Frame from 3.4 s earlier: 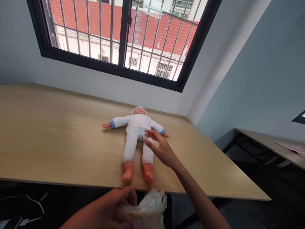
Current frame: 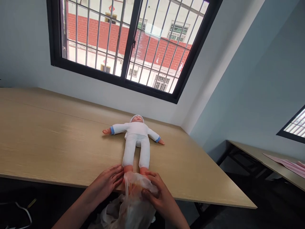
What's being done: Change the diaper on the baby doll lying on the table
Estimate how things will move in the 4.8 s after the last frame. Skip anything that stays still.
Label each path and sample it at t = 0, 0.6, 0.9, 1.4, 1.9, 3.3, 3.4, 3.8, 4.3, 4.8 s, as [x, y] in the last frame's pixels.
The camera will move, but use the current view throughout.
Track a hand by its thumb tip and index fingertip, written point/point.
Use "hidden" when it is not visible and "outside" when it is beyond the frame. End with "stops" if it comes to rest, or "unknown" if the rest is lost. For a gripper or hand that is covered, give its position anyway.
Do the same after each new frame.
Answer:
baby doll in white: [137, 134] [136, 132] [135, 131] [135, 128] [135, 125] [136, 123] stops
white printed diaper: [132, 205] [143, 191] [180, 183] [193, 153] [179, 165] [166, 164] stops
left hand: [123, 168]/[123, 167] [128, 156]/[132, 165] [123, 146]/[136, 155] [130, 132]/[140, 135] [136, 119]/[146, 118] [136, 115]/[148, 118] [136, 115]/[148, 118] [135, 114]/[148, 118] [135, 113]/[145, 119] [135, 113]/[146, 119]
right hand: [143, 192]/[140, 182] [153, 181]/[150, 172] [197, 145]/[197, 149] [182, 161]/[178, 159] [167, 179]/[163, 165] [155, 157]/[150, 151] [157, 155]/[152, 151] [154, 150]/[153, 151] unknown

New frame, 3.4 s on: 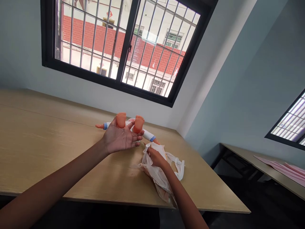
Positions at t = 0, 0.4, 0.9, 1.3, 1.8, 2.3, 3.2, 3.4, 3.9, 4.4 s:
white printed diaper: [160, 170] [159, 171] [159, 171] [158, 171] [159, 171] [159, 171] [156, 171] [155, 170] [151, 172] [126, 164]
left hand: [129, 119]/[141, 122] [128, 118]/[141, 122] [127, 116]/[138, 123] [128, 117]/[139, 123] [128, 118]/[139, 123] [128, 119]/[142, 123] [128, 117]/[141, 121] [127, 118]/[139, 121] [127, 105]/[136, 111] [136, 98]/[147, 107]

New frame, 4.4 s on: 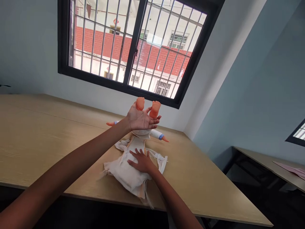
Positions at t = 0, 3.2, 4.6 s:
baby doll in white: [142, 131] [137, 140] [138, 135]
white printed diaper: [134, 165] [131, 164] [138, 143]
left hand: [144, 100]/[155, 109] [121, 160]/[127, 157] [132, 126]/[128, 131]
right hand: [127, 162]/[130, 152] [151, 175]/[148, 154] [155, 131]/[151, 137]

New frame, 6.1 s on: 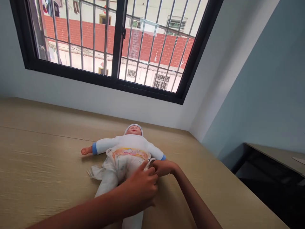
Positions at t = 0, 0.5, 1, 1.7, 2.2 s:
left hand: [157, 203]/[156, 192] [155, 185]/[157, 186] [153, 161]/[155, 161] [157, 178]/[153, 169] [156, 182]/[152, 174]
right hand: [151, 180]/[154, 178] [157, 174]/[158, 173] [163, 169]/[161, 161] [160, 166]/[159, 158] [157, 161]/[159, 156]

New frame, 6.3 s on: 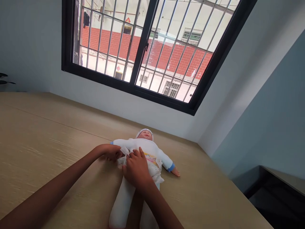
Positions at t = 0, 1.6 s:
left hand: [114, 164]/[114, 160] [141, 150]/[138, 156]
right hand: [122, 166]/[126, 160] [141, 150]/[141, 158]

